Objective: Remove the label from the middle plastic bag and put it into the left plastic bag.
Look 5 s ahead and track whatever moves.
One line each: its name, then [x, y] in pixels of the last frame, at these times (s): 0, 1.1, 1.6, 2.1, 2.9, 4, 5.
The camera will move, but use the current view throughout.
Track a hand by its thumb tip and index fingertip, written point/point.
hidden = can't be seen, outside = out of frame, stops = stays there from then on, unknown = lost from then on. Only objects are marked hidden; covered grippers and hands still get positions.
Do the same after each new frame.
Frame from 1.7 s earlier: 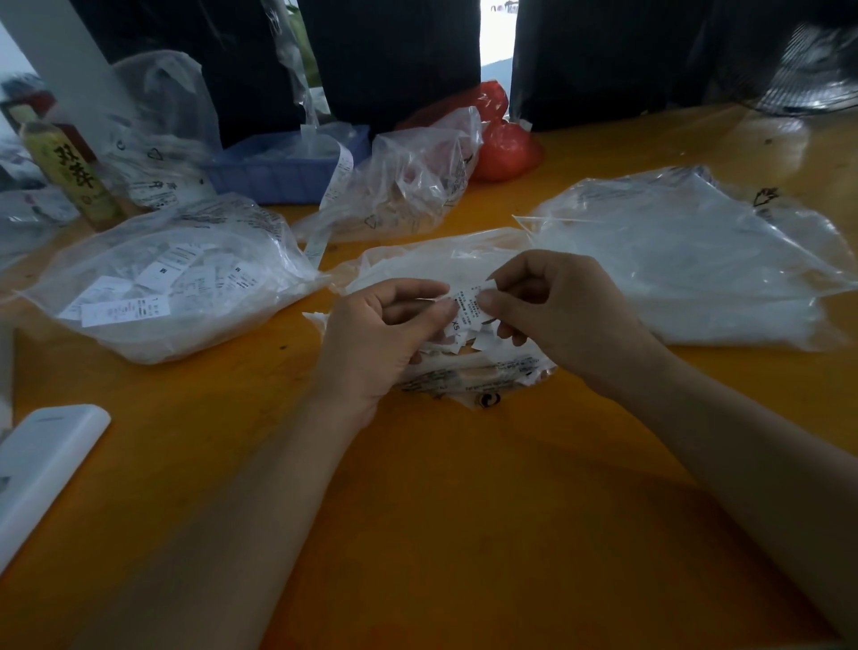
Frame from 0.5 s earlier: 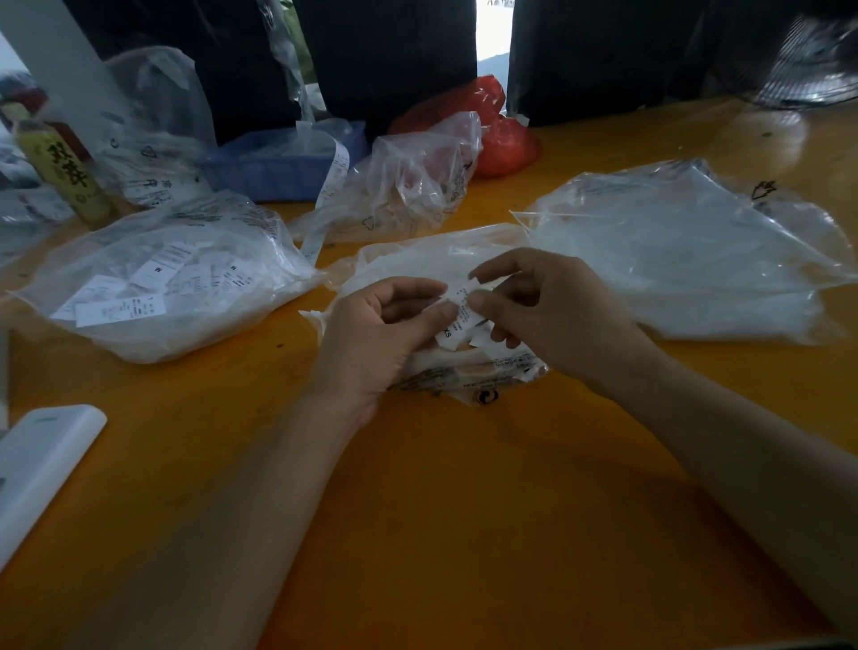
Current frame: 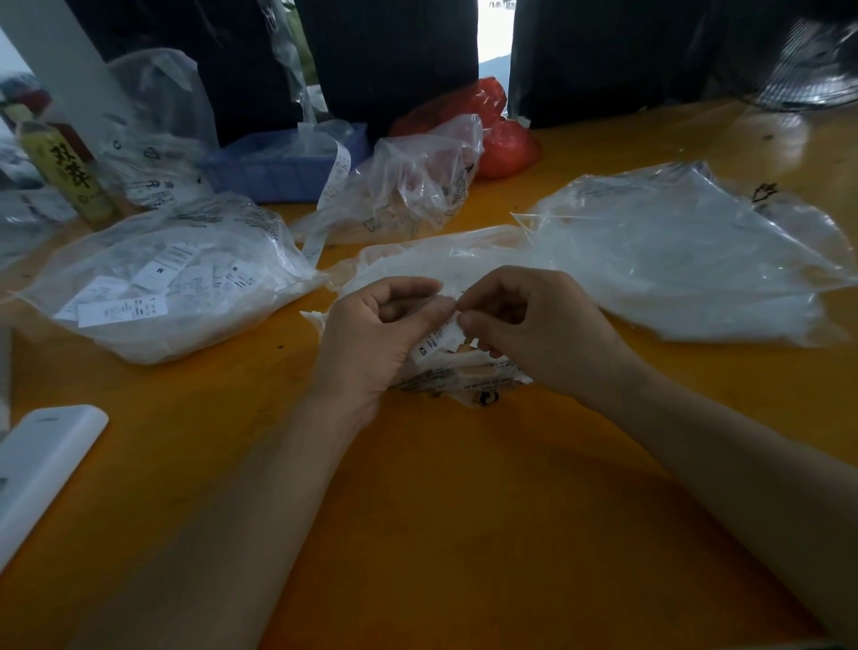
white printed label: [440, 335] hidden hidden [133, 311] stops
small clear plastic pouch: [440, 338] hidden hidden [133, 311] stops
small clear plastic pouch: hidden hidden hidden [476, 262] [466, 301] [413, 294] [445, 308]
left hand: [451, 301]/[437, 282] [206, 262]/[180, 282] [268, 255]/[245, 261] [447, 276]/[447, 253] [448, 293]/[450, 293] [421, 294]/[415, 288] [443, 295]/[440, 286]
right hand: [462, 312]/[460, 304] [565, 228]/[557, 236] [690, 269]/[668, 280] [513, 253]/[500, 249] [487, 277]/[482, 278] [496, 250]/[491, 261] [518, 242]/[518, 235]

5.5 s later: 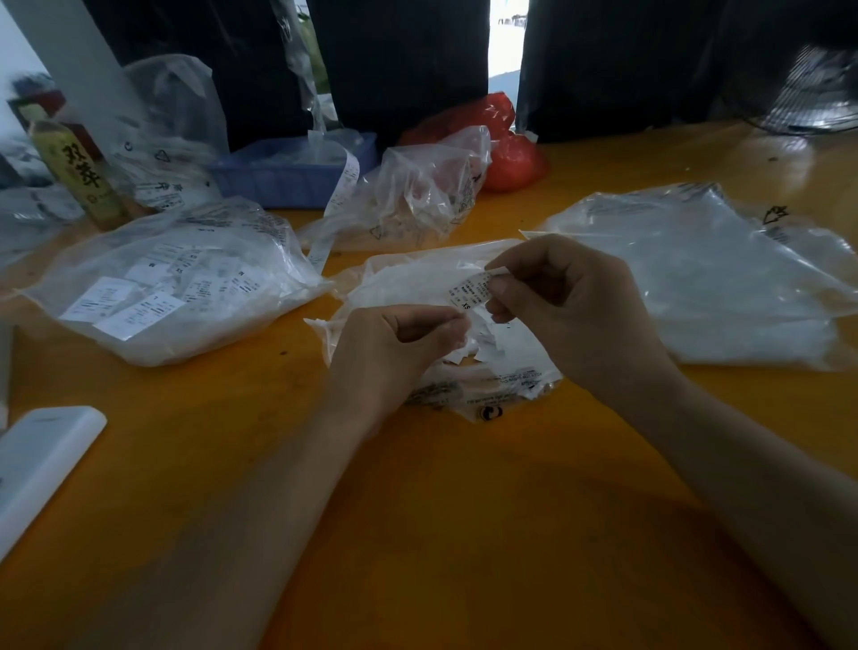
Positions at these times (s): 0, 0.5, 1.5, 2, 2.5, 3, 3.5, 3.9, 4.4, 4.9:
white printed label: [476, 288] [470, 297] [466, 332] [472, 322] [229, 269] [198, 287] [164, 306] [136, 322] stops
small clear plastic pouch: [463, 328] [468, 331] [466, 339] [469, 326] [229, 269] [198, 287] [164, 306] [136, 322] stops
small clear plastic pouch: hidden hidden hidden hidden hidden hidden hidden hidden [504, 270] [462, 306]
left hand: [459, 325]/[459, 314] [467, 331]/[468, 321] [465, 319]/[460, 304] [460, 319]/[452, 290] [207, 270]/[216, 249] [217, 269]/[203, 269] [292, 256]/[283, 258] [373, 269]/[393, 276] [442, 274]/[459, 273] [459, 312]/[450, 289]
right hand: [499, 281]/[495, 271] [494, 287]/[489, 279] [479, 302]/[470, 294] [496, 289]/[492, 281] [527, 265]/[524, 260] [526, 266]/[524, 263] [718, 293]/[699, 301] [693, 252]/[690, 285] [532, 256]/[519, 280] [482, 290]/[475, 305]

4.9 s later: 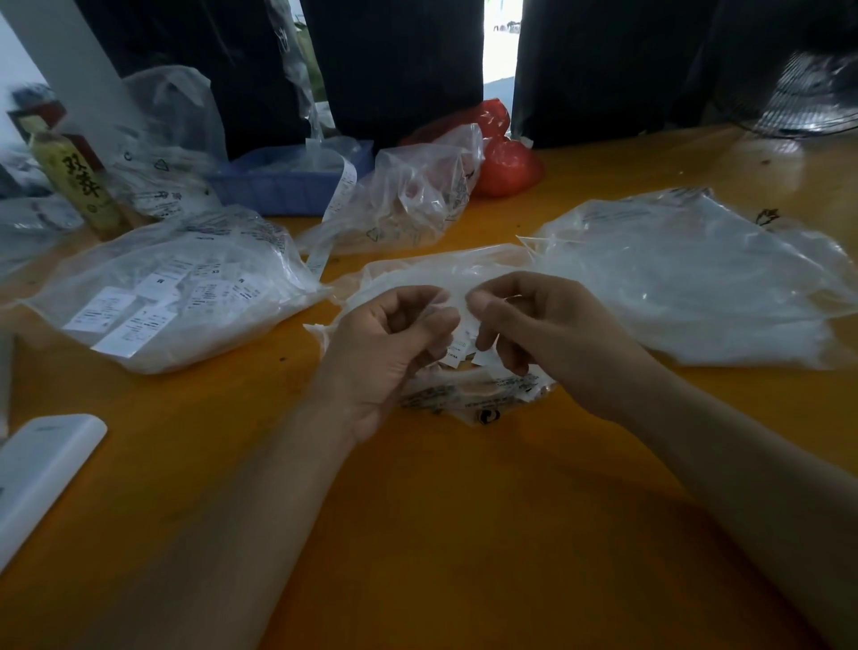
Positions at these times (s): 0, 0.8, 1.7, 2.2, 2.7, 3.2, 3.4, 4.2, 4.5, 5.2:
white printed label: hidden hidden [458, 347] [454, 345] [484, 296] [498, 290] [497, 303] [504, 270] [499, 271] [486, 294]
small clear plastic pouch: [459, 311] [420, 304] [418, 304] [421, 308] [438, 316] [438, 316] [451, 317] stops
left hand: [455, 317]/[446, 294] [413, 297]/[409, 287] [408, 296]/[417, 287] [412, 297]/[421, 290] [431, 309]/[440, 300] [427, 302]/[446, 302] [436, 308]/[461, 307] stops
right hand: [477, 295]/[471, 309] [430, 365]/[441, 339] [437, 369]/[470, 333] [448, 351]/[468, 344] [471, 307]/[488, 267] [495, 300]/[489, 253] [510, 308]/[484, 284] [506, 282]/[511, 251] [513, 264]/[505, 269] [503, 280]/[498, 277]

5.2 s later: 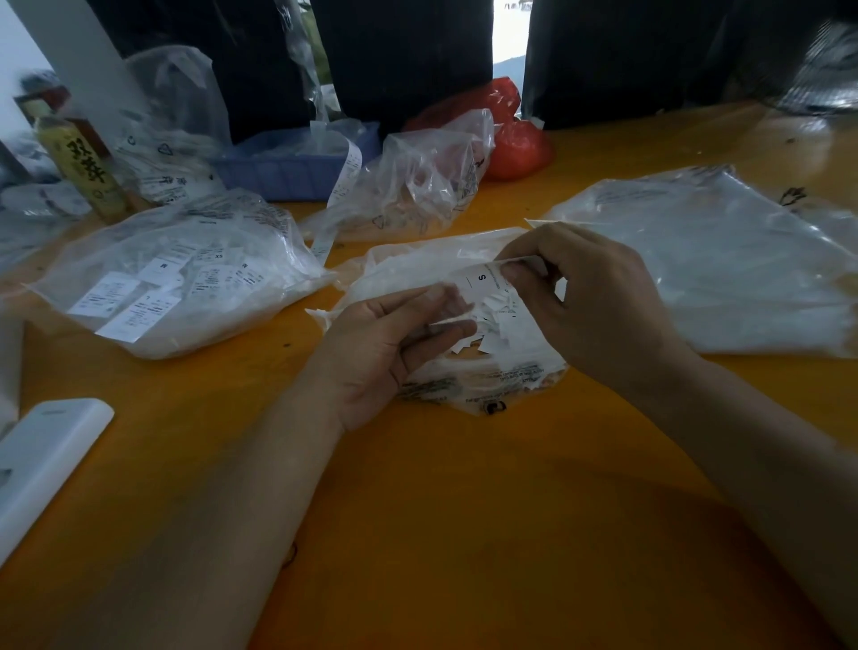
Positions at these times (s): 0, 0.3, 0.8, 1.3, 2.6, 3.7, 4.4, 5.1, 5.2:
white printed label: [493, 277] [494, 290] [482, 307] [453, 315] hidden hidden hidden hidden hidden
large clear plastic bag of labels: [182, 273] [182, 273] [182, 273] [182, 273] [182, 273] [190, 273] [201, 280] [177, 275] [169, 277]
small clear plastic pouch: [453, 302] [457, 307] [462, 325] [449, 323] hidden hidden hidden hidden hidden
left hand: [441, 290]/[464, 292] [444, 287]/[457, 287] [462, 309]/[458, 292] [459, 295]/[455, 283] [269, 266]/[232, 249] [290, 256]/[290, 264] [223, 330]/[172, 315] [227, 282]/[221, 276] [283, 258]/[291, 266]
right hand: [511, 263]/[506, 260] [509, 274]/[504, 278] [489, 295]/[480, 278] [484, 287]/[472, 288] [532, 250]/[516, 247] [412, 283]/[388, 257] [315, 274]/[313, 220] [300, 272]/[308, 270] [370, 260]/[371, 258]

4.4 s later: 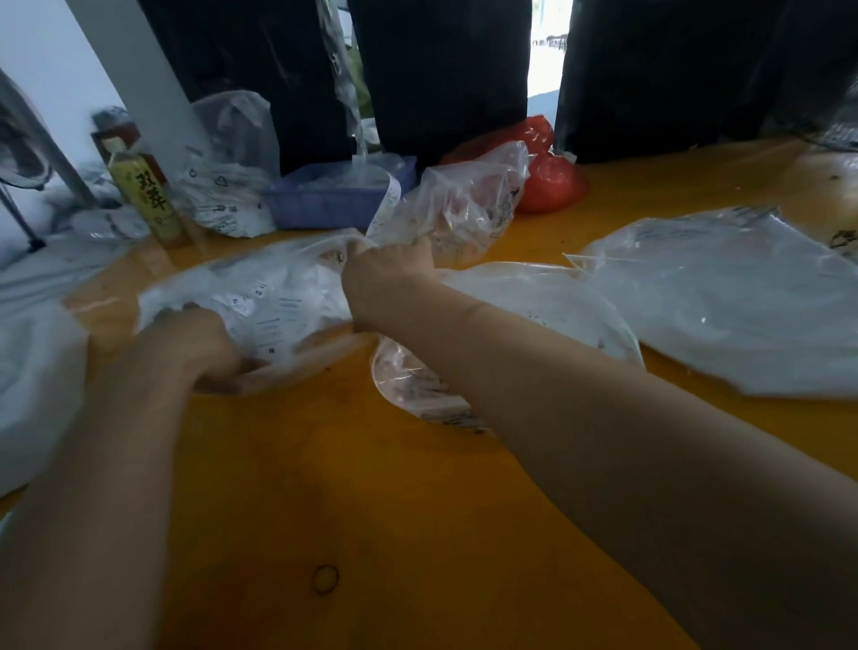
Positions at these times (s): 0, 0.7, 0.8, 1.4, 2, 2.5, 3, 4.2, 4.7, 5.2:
large clear plastic bag of labels: [255, 306] [237, 302] [232, 304] [238, 312] stops
small clear plastic pouch: hidden hidden hidden hidden hidden [560, 273] [507, 337] [451, 334] [455, 329] [463, 333]
left hand: [272, 354]/[225, 337] [280, 309]/[274, 303] [334, 289]/[340, 296] [477, 338]/[484, 340] [490, 342]/[502, 346] [506, 314]/[500, 303] [489, 329]/[492, 323] [448, 312]/[451, 311] [451, 309]/[447, 309] [467, 318]/[463, 308]
right hand: [359, 303]/[359, 251] [349, 302]/[354, 300] [416, 294]/[416, 291] [753, 308]/[736, 329] [701, 304]/[721, 306] [594, 287]/[587, 281] [519, 327]/[523, 338] [489, 364]/[481, 328] [499, 335]/[507, 334] [495, 382]/[500, 357]

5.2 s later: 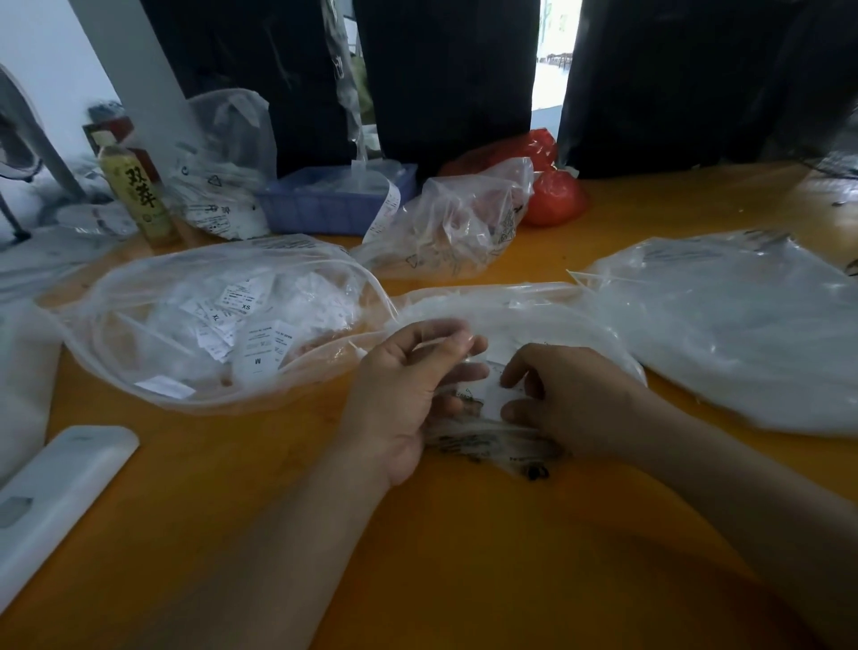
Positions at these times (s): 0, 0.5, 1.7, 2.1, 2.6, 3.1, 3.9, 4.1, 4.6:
white printed label: hidden hidden [524, 329] [521, 338] [509, 365] [504, 361] [267, 330] [216, 323] [216, 323]
small clear plastic pouch: [464, 352] [471, 347] [509, 367] [509, 368] [506, 370] [501, 365] [267, 331] [216, 323] [216, 323]
left hand: [469, 336]/[465, 325] [461, 330]/[468, 333] [510, 356]/[508, 349] [500, 358]/[507, 355] [496, 351]/[490, 342] [486, 352]/[474, 317] [269, 308]/[248, 311] [332, 305]/[322, 326] [467, 332]/[483, 341]
right hand: [495, 403]/[500, 377] [556, 293]/[535, 309] [535, 328]/[539, 319] [535, 329]/[537, 320] [521, 345]/[524, 317] [529, 334]/[533, 325] [682, 284]/[678, 296] [749, 337]/[737, 341] [718, 265]/[725, 308]

